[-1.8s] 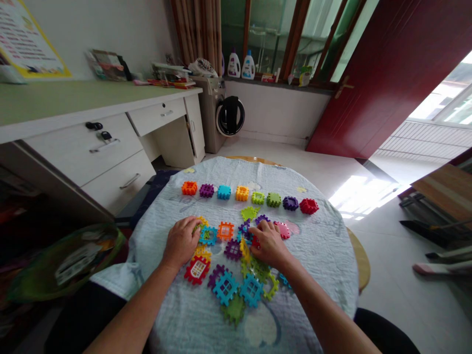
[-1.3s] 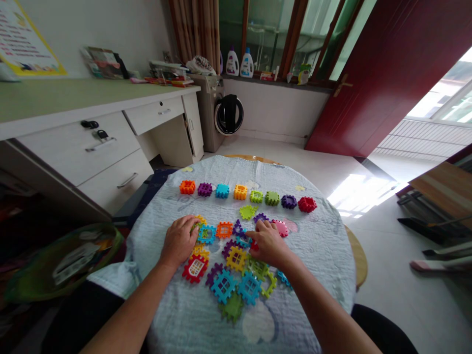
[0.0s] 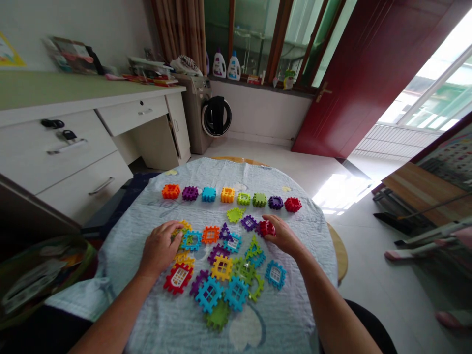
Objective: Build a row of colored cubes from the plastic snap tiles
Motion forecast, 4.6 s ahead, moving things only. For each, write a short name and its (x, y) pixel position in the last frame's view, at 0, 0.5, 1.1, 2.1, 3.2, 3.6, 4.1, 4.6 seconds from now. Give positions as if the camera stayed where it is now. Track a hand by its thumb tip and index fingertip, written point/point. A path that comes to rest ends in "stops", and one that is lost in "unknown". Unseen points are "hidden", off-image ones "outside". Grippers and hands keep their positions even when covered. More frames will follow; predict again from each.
red square tile: (266, 228) (267, 228) (267, 229) (294, 200) stops
green triangle tile: (253, 248) (253, 248) (253, 248) (253, 248) (259, 242) (278, 236) hidden hidden
right hand: (268, 236)/(261, 218) (270, 238)/(266, 222) (268, 237)/(267, 224) (297, 208)/(294, 197) (262, 247)/(251, 241) (276, 243)/(270, 236) (266, 261)/(258, 249) unknown

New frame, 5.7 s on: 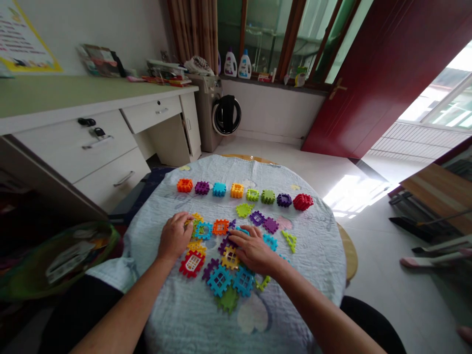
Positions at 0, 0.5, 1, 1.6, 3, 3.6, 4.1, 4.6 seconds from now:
blue tile with white insert: (243, 231) (242, 235) (243, 233) hidden (271, 240) (269, 242) (269, 243) (260, 226)
blue square tile: (270, 242) (270, 242) (270, 242) (270, 242) (267, 245) (268, 246) (267, 247) (257, 230)
yellow four-pane tile: (231, 258) (231, 258) (231, 258) (241, 259) (245, 258) stops
right hand: (238, 249)/(227, 240) (243, 245)/(242, 228) (249, 241)/(243, 230) (243, 246)/(237, 247) (272, 241)/(272, 233) (270, 250)/(271, 238) (271, 251)/(269, 238) (262, 234)/(259, 221)

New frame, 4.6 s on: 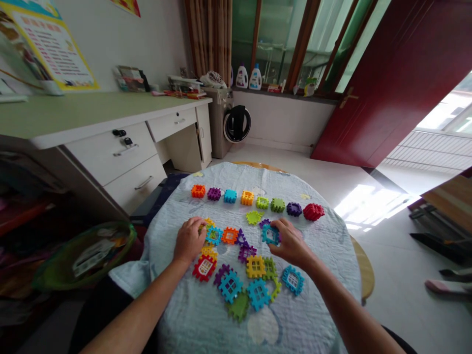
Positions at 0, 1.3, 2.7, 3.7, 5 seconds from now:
blue tile with white insert: (271, 234) (230, 192) stops
blue tile with white arched window: (293, 279) (293, 279) (286, 253) (281, 257) (256, 290)
left hand: (203, 228)/(206, 225) (203, 229)/(206, 225) (202, 227)/(205, 225) (200, 225)/(204, 224) (207, 237)/(211, 231)
right hand: (273, 243)/(270, 229) (239, 197)/(241, 184) (291, 257)/(283, 248) (280, 268)/(279, 248) (265, 303)/(247, 285)

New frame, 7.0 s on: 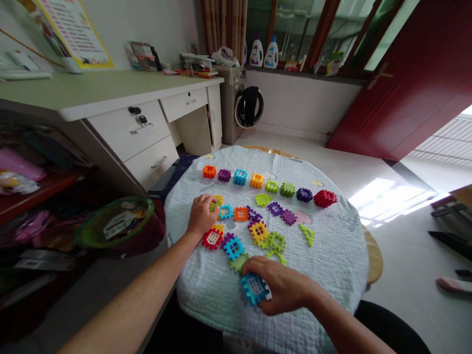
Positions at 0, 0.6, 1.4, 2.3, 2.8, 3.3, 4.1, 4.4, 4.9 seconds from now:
blue tile with white arched window: (254, 287) (254, 285) (253, 215) (240, 174) stops
blue four-pane tile: (252, 293) (253, 291) (253, 220) hidden hidden hidden hidden hidden hidden
green patterned tile: (213, 206) (210, 206) (210, 205) (210, 205) (209, 205) (209, 204) (216, 212) (221, 210) (224, 209)
left hand: (217, 207)/(217, 205) (214, 204)/(215, 204) (214, 202)/(215, 203) (213, 204)/(214, 202) (214, 203)/(214, 203) (213, 202)/(213, 201) (206, 197)/(211, 199) (209, 199)/(212, 199) (222, 212)/(226, 199)
right hand: (264, 308)/(244, 283) (264, 306)/(241, 279) (254, 224)/(248, 208) (240, 179)/(241, 167) (281, 210)/(278, 201) (304, 231)/(300, 227) (296, 229)/(293, 226) (268, 237)/(265, 223) (261, 245)/(258, 225)

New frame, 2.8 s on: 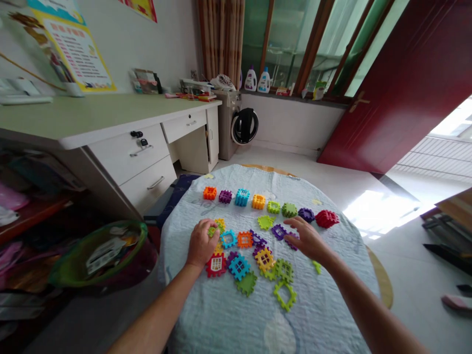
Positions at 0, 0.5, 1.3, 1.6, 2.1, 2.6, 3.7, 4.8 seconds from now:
green patterned tile: (212, 231) (210, 230) (218, 239) (223, 237) (226, 235) (247, 234) stops
yellow square tile: (220, 224) (220, 224) (220, 224) (220, 224) (220, 224) hidden (213, 226) (261, 252)
left hand: (217, 229)/(216, 229) (215, 228)/(215, 227) (208, 223)/(212, 224) (212, 226)/(214, 225) (225, 239)/(229, 224) (231, 226)/(234, 216) (206, 234)/(216, 223) (259, 263)/(263, 247)
right hand: (286, 235)/(282, 225) (311, 257)/(306, 252) (303, 255)/(299, 252) (275, 267)/(271, 250) (269, 276)/(264, 253) (268, 274)/(264, 252) (271, 272)/(264, 255) (286, 263)/(276, 241)

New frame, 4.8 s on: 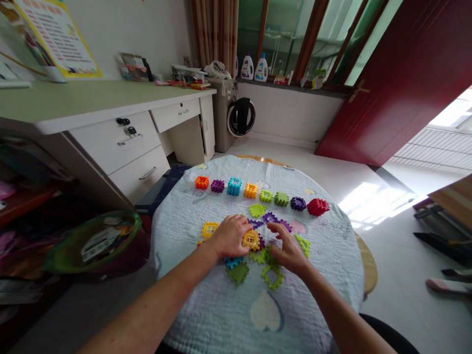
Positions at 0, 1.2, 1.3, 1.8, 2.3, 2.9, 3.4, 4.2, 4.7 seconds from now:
yellow four-pane tile: (251, 241) (252, 241) (252, 241) (252, 241) (254, 191) (252, 188) stops
yellow square tile: (251, 238) (251, 239) (250, 239) (250, 239) (254, 188) (251, 186) stops
red tile with white window: (206, 251) (206, 251) (206, 251) (206, 251) (206, 251) (206, 251) (206, 251) (203, 254) (236, 238)
left hand: (249, 248)/(252, 233) (202, 212)/(201, 208) stops
right hand: (275, 248)/(266, 227) (250, 250)/(248, 233) (249, 251)/(248, 233) (250, 249)/(247, 233) (254, 197)/(255, 186) (252, 192)/(253, 181) (250, 191)/(253, 177) (199, 271)/(200, 247) (238, 233)/(232, 236)

